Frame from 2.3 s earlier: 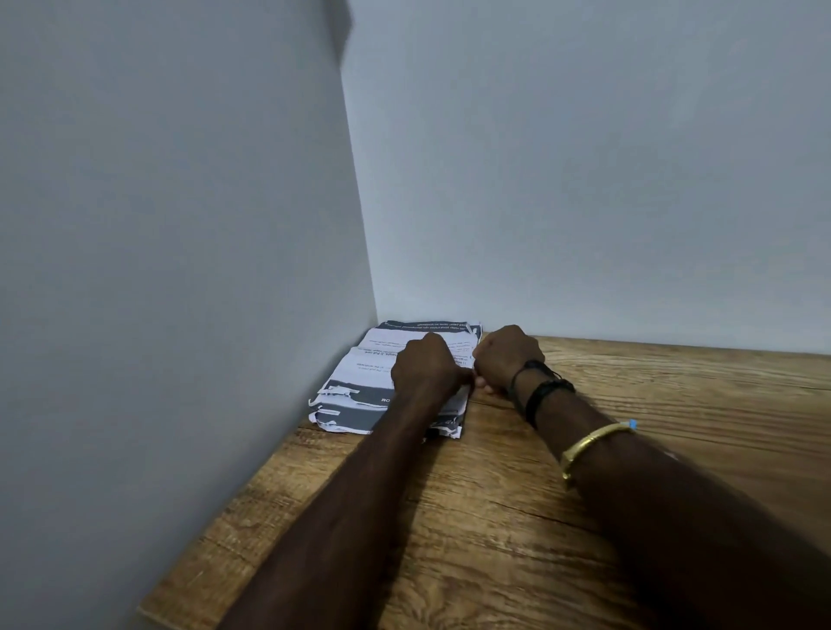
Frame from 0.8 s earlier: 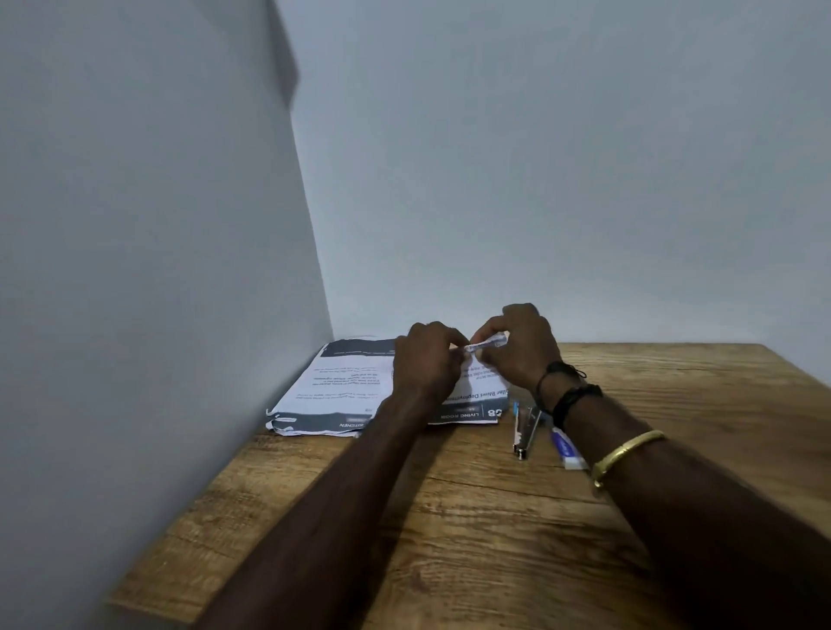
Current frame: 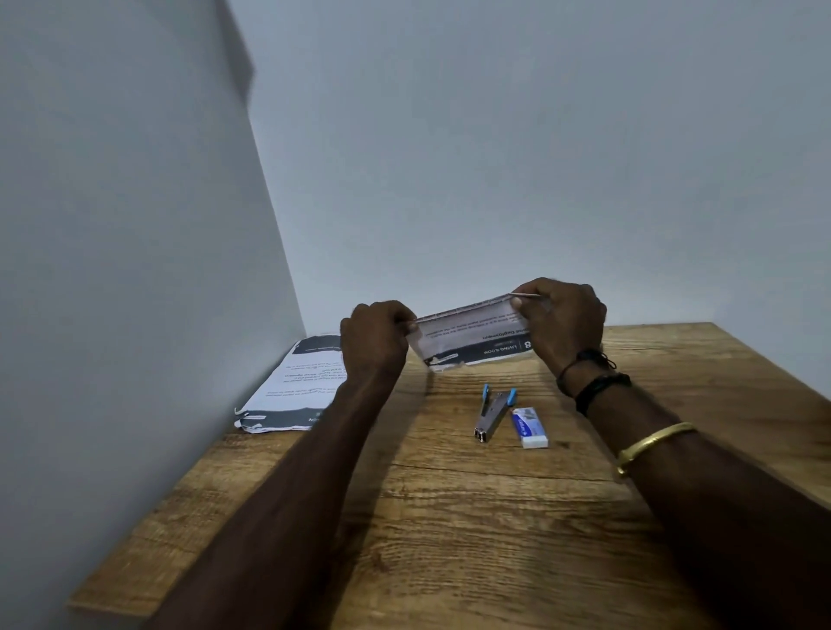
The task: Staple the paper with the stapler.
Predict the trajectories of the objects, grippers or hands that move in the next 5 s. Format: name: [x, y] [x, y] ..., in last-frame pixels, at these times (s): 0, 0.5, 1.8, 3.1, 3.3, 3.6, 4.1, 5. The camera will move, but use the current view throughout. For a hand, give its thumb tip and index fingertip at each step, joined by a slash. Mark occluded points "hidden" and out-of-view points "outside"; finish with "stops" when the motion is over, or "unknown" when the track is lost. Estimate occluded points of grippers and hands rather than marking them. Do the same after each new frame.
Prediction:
printed paper sheets with dark bands: [473, 331] [473, 331] [495, 366] [505, 378] [499, 365] [461, 340] [481, 338] [594, 323]
metal stapler with blue tips: [492, 413] [492, 413] [462, 307] [466, 302] [471, 291] [472, 370] [478, 406] [484, 395]
left hand: [400, 329]/[413, 325] [408, 308]/[426, 332] [438, 339]/[438, 327] [451, 337]/[456, 329] [445, 337]/[444, 327] [442, 352]/[419, 330] [447, 350]/[422, 332] [580, 331]/[557, 316]
right hand: [519, 295]/[515, 295] [528, 311]/[523, 307] [468, 320]/[461, 307] [466, 308]/[466, 301] [468, 298]/[472, 293] [457, 366]/[485, 379] [460, 399]/[493, 391] [633, 330]/[622, 327]

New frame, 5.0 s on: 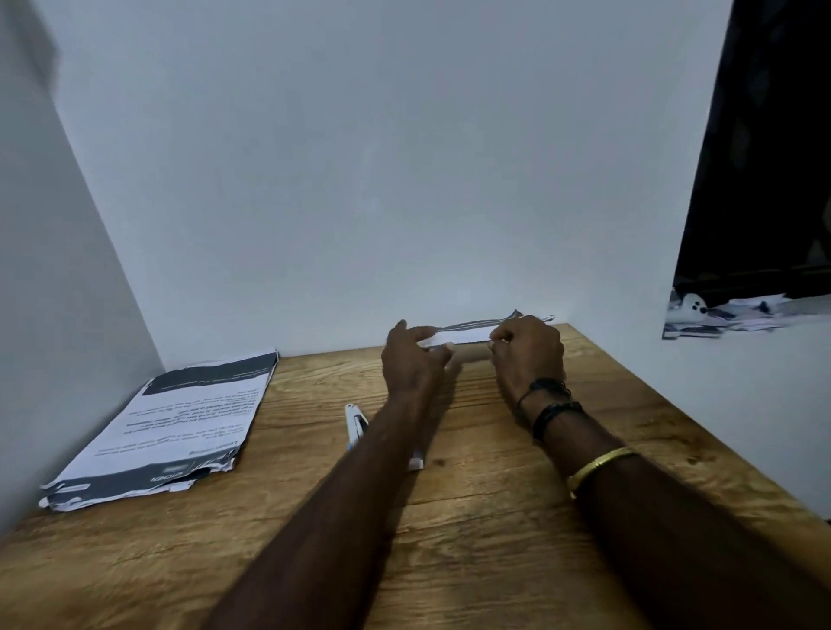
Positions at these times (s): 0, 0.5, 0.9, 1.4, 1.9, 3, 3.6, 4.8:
printed paper sheets with dark bands: [474, 331] [501, 338] [500, 340] [517, 346] stops
printed paper sheets marked Kitchen 27: [179, 422] [179, 422] [179, 422] [179, 422] [179, 422] [174, 423] [243, 382] [327, 404]
left hand: [453, 345]/[433, 331] [483, 360]/[483, 360] [491, 357]/[486, 355] [417, 320]/[419, 324] [279, 395]/[265, 381] [241, 402]/[233, 404] [232, 379]/[240, 371] [210, 395]/[190, 408]
right hand: [499, 340]/[490, 338] [520, 349]/[513, 350] [509, 351]/[511, 344] [426, 323]/[418, 325] [291, 386]/[277, 379] [271, 387]/[259, 388] [289, 381]/[268, 361] [390, 348]/[365, 331]

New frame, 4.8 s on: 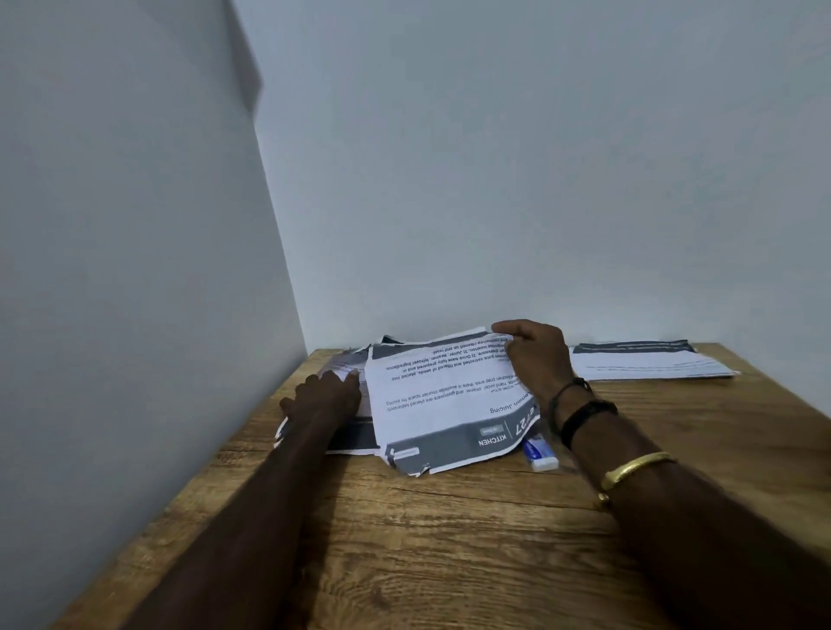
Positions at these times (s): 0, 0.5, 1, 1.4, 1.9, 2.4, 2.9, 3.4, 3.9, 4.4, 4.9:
printed paper sheets marked Kitchen 27: [448, 396] [464, 398] [470, 395] [486, 387] [482, 399] [516, 402] [524, 376] [525, 369] [516, 325] [495, 364] [501, 365]
left hand: [352, 373]/[332, 382] [344, 381]/[333, 378] [347, 382]/[332, 379] [352, 382]/[325, 370] [392, 328]/[395, 331] [510, 341]/[516, 341] [482, 337]/[478, 340] [465, 341]/[467, 347] [440, 294]/[451, 318] [452, 372]/[451, 340] [449, 369]/[444, 339]
right hand: [517, 349]/[493, 330] [537, 349]/[514, 333] [542, 349]/[516, 334] [562, 340]/[536, 328] [533, 361]/[526, 347] [542, 344]/[537, 343] [583, 323]/[575, 319] [594, 315]/[587, 310] [596, 308]/[589, 305] [545, 376]/[554, 385] [472, 433]/[499, 415]

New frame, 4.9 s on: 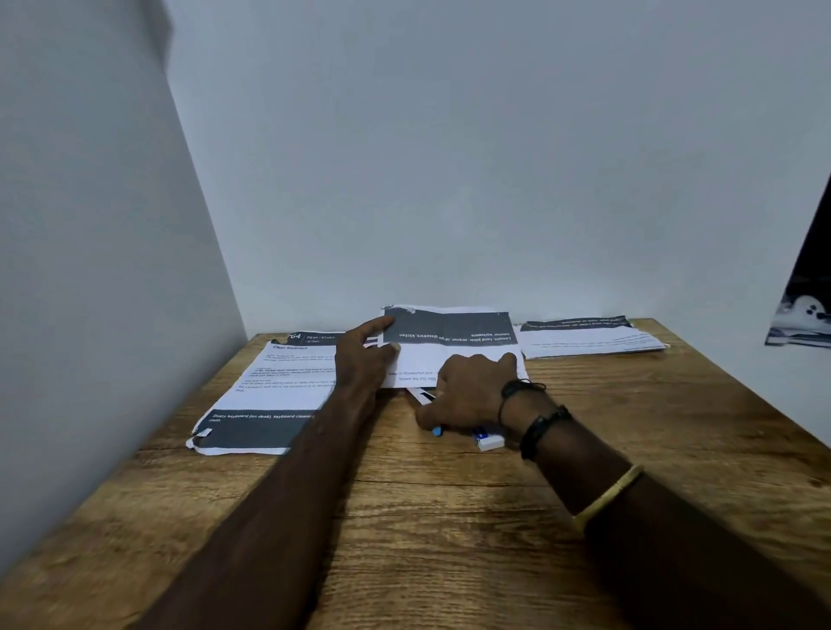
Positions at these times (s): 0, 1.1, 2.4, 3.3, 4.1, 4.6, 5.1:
printed paper sheets marked Kitchen 27: [451, 346] [465, 382] [453, 353] [419, 333] [574, 316] [577, 335] [596, 338]
metal stapler with blue tips: [427, 407] [450, 286] [460, 272] [443, 410] stops
left hand: [395, 352]/[390, 321] [413, 343]/[424, 328] [405, 335]/[394, 308] [405, 332]/[396, 325] [570, 345]/[546, 325] [581, 358]/[560, 359] [542, 295]/[545, 299]
right hand: [416, 416]/[444, 397] [449, 302]/[445, 285] [448, 280]/[459, 283] [460, 333]/[469, 323] [598, 335]/[602, 325] [620, 347]/[627, 344] [555, 302]/[553, 296]

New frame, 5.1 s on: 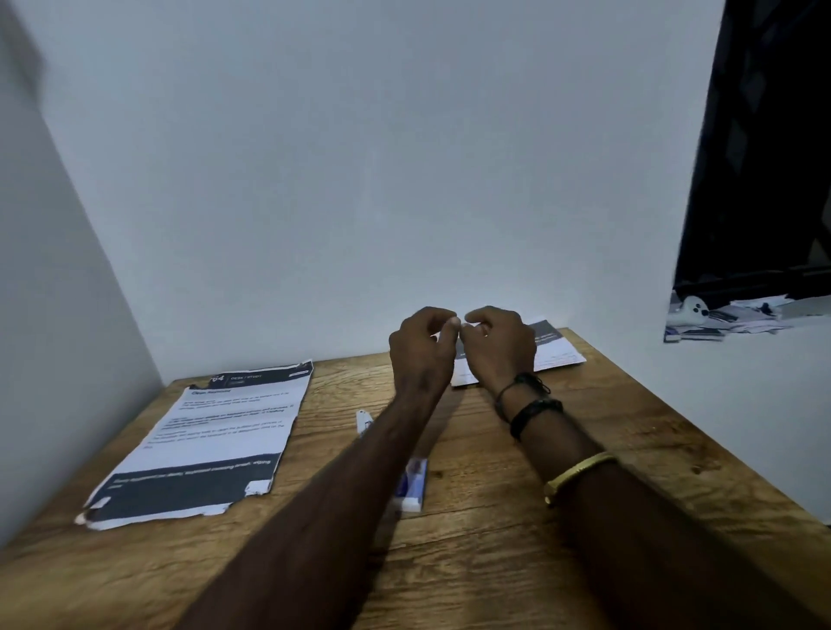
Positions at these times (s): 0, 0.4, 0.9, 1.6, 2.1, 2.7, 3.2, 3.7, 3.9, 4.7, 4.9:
printed paper sheets marked 64: [218, 436] [218, 436] [218, 436] [220, 437] [234, 417] [267, 399] [277, 421] [277, 431] [283, 419] [350, 343] [356, 365]
left hand: [453, 317]/[457, 321] [318, 346]/[322, 345] [251, 409]/[261, 389] [238, 416]/[258, 390] [270, 392]/[274, 375] [179, 406]/[158, 398] [174, 411]/[159, 403] [282, 364]/[287, 357] [289, 348]/[294, 347] [258, 325]/[289, 344] [308, 377]/[309, 363]
right hand: [466, 323]/[466, 317] [328, 354]/[322, 358] [271, 414]/[287, 393] [297, 394]/[295, 383] [291, 396]/[288, 361] [314, 383]/[306, 361] [322, 379]/[323, 365] [307, 366]/[302, 365] [317, 350]/[314, 348] [412, 320]/[405, 320] [419, 356]/[417, 368]

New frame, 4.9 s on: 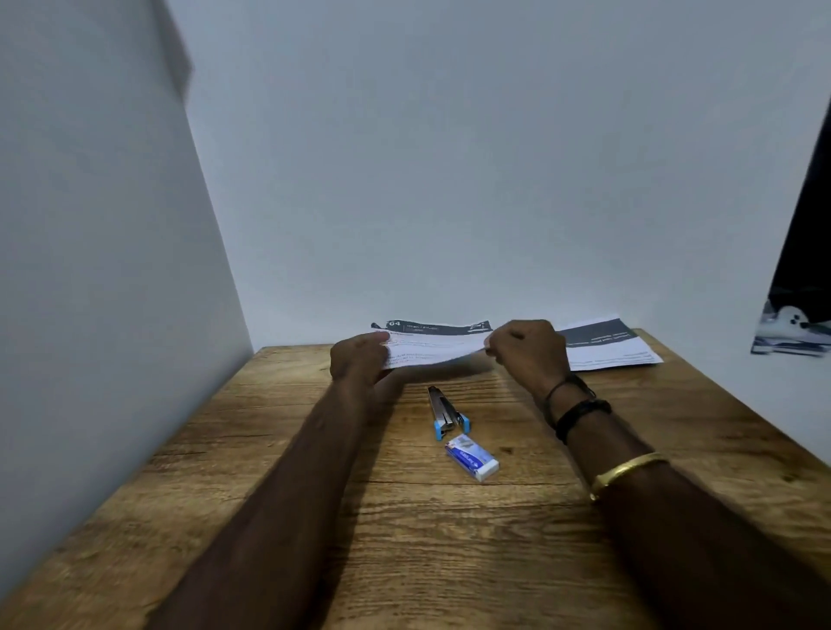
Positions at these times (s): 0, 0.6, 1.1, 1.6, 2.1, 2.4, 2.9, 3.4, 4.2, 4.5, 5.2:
printed paper sheets marked 64: [432, 344] [437, 362] [442, 372] [437, 378] [438, 383] [438, 383] [402, 341] [396, 338] [529, 308] [564, 320] [581, 337]
metal stapler with blue tips: [447, 413] [441, 416] [429, 362] [409, 309] [413, 311] [414, 311] [420, 354] [428, 410] [443, 406] stops
left hand: [387, 351]/[389, 339] [393, 366]/[389, 345] [396, 358]/[396, 338] [392, 348]/[400, 337] [398, 341]/[400, 342] [395, 348]/[404, 345] [385, 351]/[362, 325] [375, 343]/[344, 324] [511, 338]/[469, 324] [552, 347]/[507, 331] [559, 359]/[542, 346]
right hand: [495, 340]/[491, 351] [418, 425]/[447, 398] [427, 357]/[427, 361] [414, 324]/[408, 310] [417, 321]/[413, 309] [417, 320]/[418, 310] [418, 360]/[435, 365] [411, 404]/[444, 388] [559, 327]/[563, 313] [593, 340]/[604, 322] [599, 355]/[603, 354]

